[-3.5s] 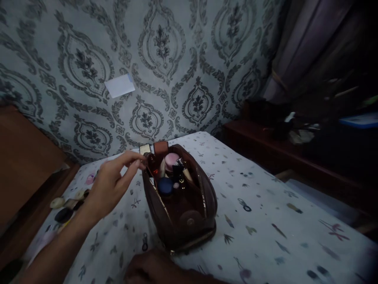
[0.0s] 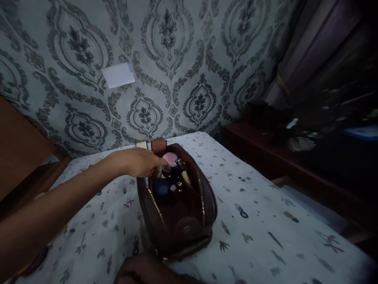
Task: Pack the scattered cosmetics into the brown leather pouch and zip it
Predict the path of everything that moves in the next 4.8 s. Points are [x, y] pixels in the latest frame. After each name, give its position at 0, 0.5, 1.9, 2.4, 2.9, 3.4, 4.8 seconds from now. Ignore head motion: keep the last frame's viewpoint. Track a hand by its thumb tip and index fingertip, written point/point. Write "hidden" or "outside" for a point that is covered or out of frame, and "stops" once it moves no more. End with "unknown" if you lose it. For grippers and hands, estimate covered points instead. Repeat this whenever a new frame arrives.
left hand: [148, 170]/[166, 167] [147, 173]/[150, 171] [170, 162]/[179, 163] [165, 160]/[177, 161] stops

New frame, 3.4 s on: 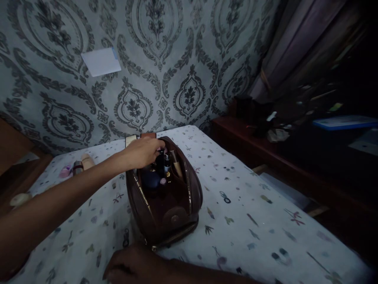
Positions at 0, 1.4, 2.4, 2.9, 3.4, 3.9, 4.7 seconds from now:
red jar with gold lid: [11, 263] [11, 263] [11, 263] [11, 263] [11, 263] outside [65, 270]
right hand: [110, 280]/[99, 280] [110, 280]/[101, 283] [109, 278]/outside [112, 277]/outside [100, 277]/outside [90, 279]/outside outside/[94, 253]

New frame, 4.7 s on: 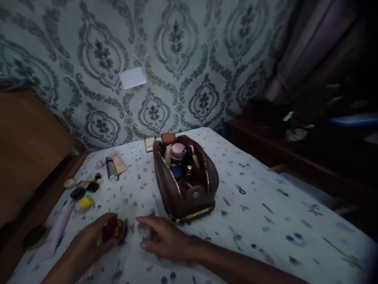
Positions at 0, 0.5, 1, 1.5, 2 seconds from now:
red jar with gold lid: [113, 230] [138, 209] [181, 150] [183, 161] [184, 161]
left hand: [113, 235]/[115, 216] [136, 216]/[137, 193] [186, 156]/[183, 142] [183, 168]/[178, 159] [189, 149]/[184, 145]
right hand: [142, 249]/[134, 220] [142, 257]/[134, 237] [144, 255]/[140, 249] [144, 253]/[140, 247] [144, 263]/[139, 256]

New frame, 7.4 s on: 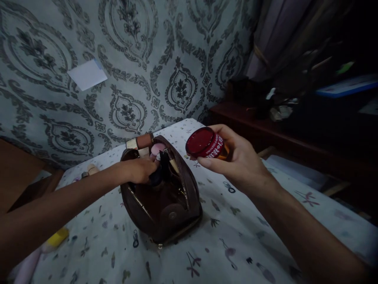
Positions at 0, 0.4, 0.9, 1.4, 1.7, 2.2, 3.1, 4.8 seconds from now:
red jar with gold lid: [207, 145] [174, 160] [153, 165] [140, 153] [142, 159] [153, 168] hidden hidden
left hand: [149, 180]/[158, 169] [151, 175]/[158, 168] [157, 176]/[164, 152] [154, 170]/[166, 139] [151, 172]/[160, 151] [153, 181]/[157, 161] [158, 194]/[170, 195] [173, 194]/[175, 196]
right hand: [192, 159]/[200, 136] [172, 178]/[172, 149] [158, 180]/[164, 140] [149, 168]/[165, 130] [147, 166]/[160, 133] [189, 156]/[190, 155] [197, 163]/[199, 167] [200, 163]/[202, 170]

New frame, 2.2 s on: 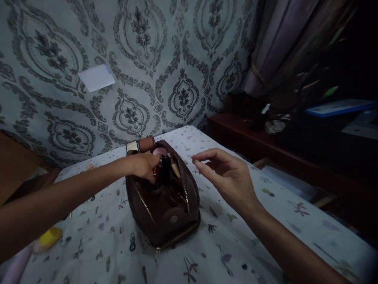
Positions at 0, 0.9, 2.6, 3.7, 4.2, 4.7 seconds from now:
red jar with gold lid: [156, 170] hidden hidden [144, 203] stops
left hand: [154, 183]/[159, 164] [159, 197]/[170, 198] [173, 198]/[174, 200] unknown
right hand: [193, 161]/[194, 160] [199, 168]/[201, 172] [201, 169]/[203, 175] [172, 190]/[171, 196] [170, 189]/[169, 195] [166, 187]/[160, 188]

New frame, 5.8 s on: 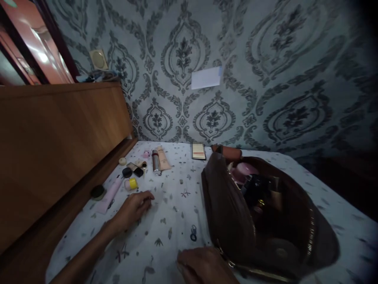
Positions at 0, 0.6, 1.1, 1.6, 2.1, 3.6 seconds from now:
small brown jar with black lid: [127, 172] [127, 172] [123, 170] [140, 174] [185, 191] hidden
left hand: [152, 202]/[155, 204] [119, 172]/[121, 171] [127, 169]/[125, 167] [135, 176]/[142, 171] [181, 194]/[181, 175] [247, 213]/[244, 205]
right hand: [183, 266]/[186, 281] [160, 224]/[161, 237] [161, 227]/[161, 242] [161, 230]/[161, 243] [176, 263]/[167, 264] [178, 275]/[174, 269]

